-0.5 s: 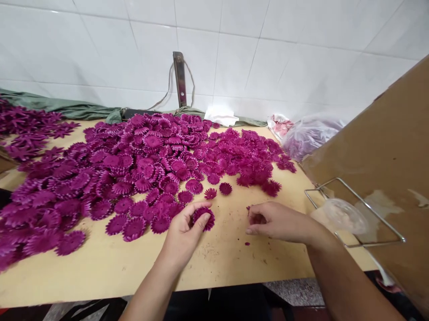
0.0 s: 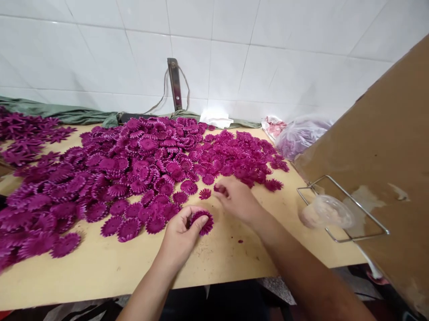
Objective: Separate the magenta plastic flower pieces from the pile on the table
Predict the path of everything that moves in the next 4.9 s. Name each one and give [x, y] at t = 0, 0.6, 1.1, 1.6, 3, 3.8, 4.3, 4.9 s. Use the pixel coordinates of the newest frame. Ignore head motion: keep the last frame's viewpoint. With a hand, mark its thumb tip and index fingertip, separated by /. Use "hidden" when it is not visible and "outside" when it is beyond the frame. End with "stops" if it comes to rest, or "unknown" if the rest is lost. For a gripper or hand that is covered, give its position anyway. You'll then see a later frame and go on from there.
stack of magenta plastic flower pieces: [202, 222] [199, 221] [198, 222] [200, 218] [211, 207] [215, 199] [221, 200] [213, 207]
round magenta plastic flower piece: [220, 188] [231, 180] [231, 176] hidden hidden hidden hidden hidden
left hand: [208, 215]/[206, 216] [207, 213]/[204, 215] [206, 214]/[204, 214] [208, 213]/[204, 214] [216, 205]/[214, 194] [221, 193]/[220, 194] [229, 201]/[222, 193] [218, 194]/[217, 201]
right hand: [216, 191]/[217, 192] [228, 181]/[226, 183] [226, 172]/[234, 182] [190, 179]/[192, 170] [239, 166]/[242, 170] [245, 165]/[249, 157] [223, 189]/[219, 195] [217, 205]/[212, 203]

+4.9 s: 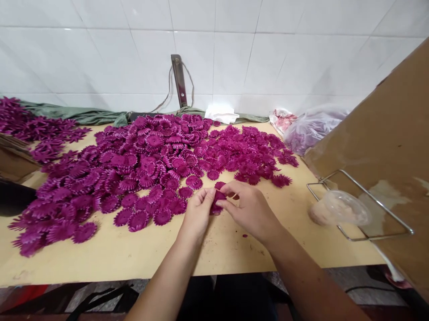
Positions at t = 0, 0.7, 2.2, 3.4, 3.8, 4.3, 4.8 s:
stack of magenta plastic flower pieces: [217, 202] [217, 207] [221, 208] [210, 205] [219, 207] [215, 209] [214, 210]
left hand: [222, 188]/[221, 195] [221, 188]/[217, 201] [226, 207]/[222, 203] [211, 188]/[212, 200] [227, 204]/[220, 210] [218, 192]/[216, 205] [221, 201]/[216, 212]
right hand: [221, 199]/[216, 197] [221, 193]/[218, 187] [246, 171]/[237, 173] [214, 197]/[211, 194] [242, 167]/[235, 170] [218, 201]/[211, 205] [247, 164]/[250, 149]

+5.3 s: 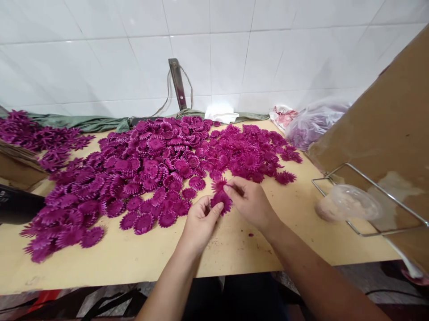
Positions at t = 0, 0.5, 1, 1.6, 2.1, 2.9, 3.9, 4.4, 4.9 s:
left hand: [231, 205]/[226, 204] [221, 192]/[222, 205] [229, 203]/[224, 208] [232, 199]/[227, 209] [231, 197]/[224, 206] [224, 197]/[218, 208] [223, 192]/[223, 208] [227, 202]/[222, 206] [221, 192]/[220, 211]
right hand: [227, 185]/[225, 193] [218, 205]/[214, 203] [251, 160]/[251, 152] [231, 176]/[232, 180] [239, 169]/[235, 162] [241, 163]/[239, 154] [225, 205]/[221, 209] [265, 156]/[268, 150] [219, 207]/[217, 204]

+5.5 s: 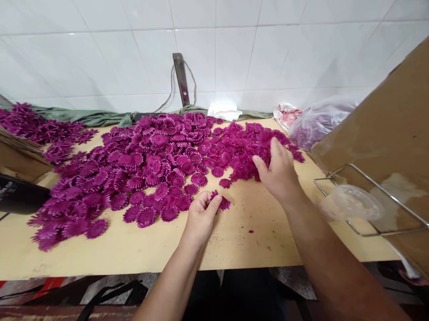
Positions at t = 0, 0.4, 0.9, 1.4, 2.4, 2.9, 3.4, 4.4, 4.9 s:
left hand: [225, 194]/[215, 208] [229, 195]/[228, 203] [227, 198]/[221, 210] [226, 192]/[217, 206] [229, 193]/[222, 203] [229, 191]/[221, 205] [226, 197]/[223, 201] [228, 198]/[221, 207] [222, 197]/[223, 197]
right hand: [254, 156]/[258, 144] [228, 194]/[225, 196] [259, 162]/[252, 166] [220, 199]/[218, 199] [225, 199]/[222, 195] [225, 195]/[225, 197] [275, 153]/[270, 144] [227, 194]/[225, 200] [225, 196]/[222, 201]

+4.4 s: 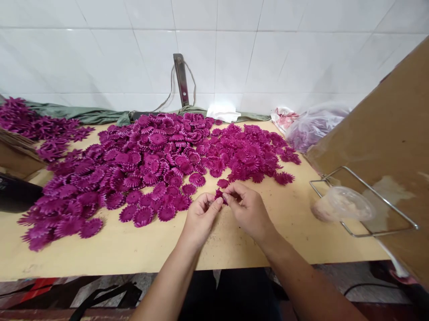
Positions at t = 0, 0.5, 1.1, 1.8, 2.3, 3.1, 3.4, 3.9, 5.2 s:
stack of magenta plastic flower pieces: [221, 197] [218, 201] [217, 202] [214, 202] [220, 199] [216, 204] [220, 201] [226, 195] [245, 193]
left hand: [227, 198]/[219, 207] [221, 197]/[221, 198] [223, 200]/[218, 208] [226, 194]/[219, 207] [221, 195]/[223, 205] [221, 196]/[212, 210] [215, 191]/[208, 208] [227, 194]/[222, 206] [221, 186]/[221, 175]
right hand: [226, 195]/[224, 200] [223, 197]/[221, 201] [248, 166]/[248, 172] [219, 209]/[217, 199] [217, 201]/[213, 198] [215, 205]/[216, 204] [261, 161]/[260, 161] [244, 175]/[243, 178] [245, 186]/[242, 189]

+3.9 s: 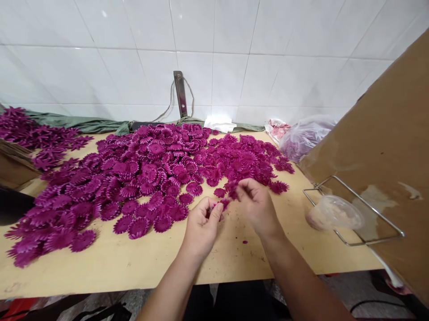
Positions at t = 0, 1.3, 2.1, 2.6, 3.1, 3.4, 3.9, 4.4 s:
stack of magenta plastic flower pieces: [222, 204] [240, 202] [230, 208] [212, 210] [208, 207] [213, 211] [209, 215] [207, 209]
small magenta plastic flower piece: [220, 192] [220, 192] [226, 199] hidden hidden hidden hidden hidden
left hand: [223, 203]/[218, 216] [217, 195]/[217, 184] [226, 206]/[224, 208] [219, 214]/[215, 198] [213, 211]/[208, 197] [219, 210]/[219, 211] [215, 203]/[215, 215] [209, 204]/[206, 214]
right hand: [239, 184]/[239, 187] [241, 196]/[238, 198] [229, 207]/[229, 209] [217, 210]/[214, 218] [214, 205]/[214, 200] [218, 207]/[219, 210] [211, 216]/[210, 214] [242, 174]/[241, 176]

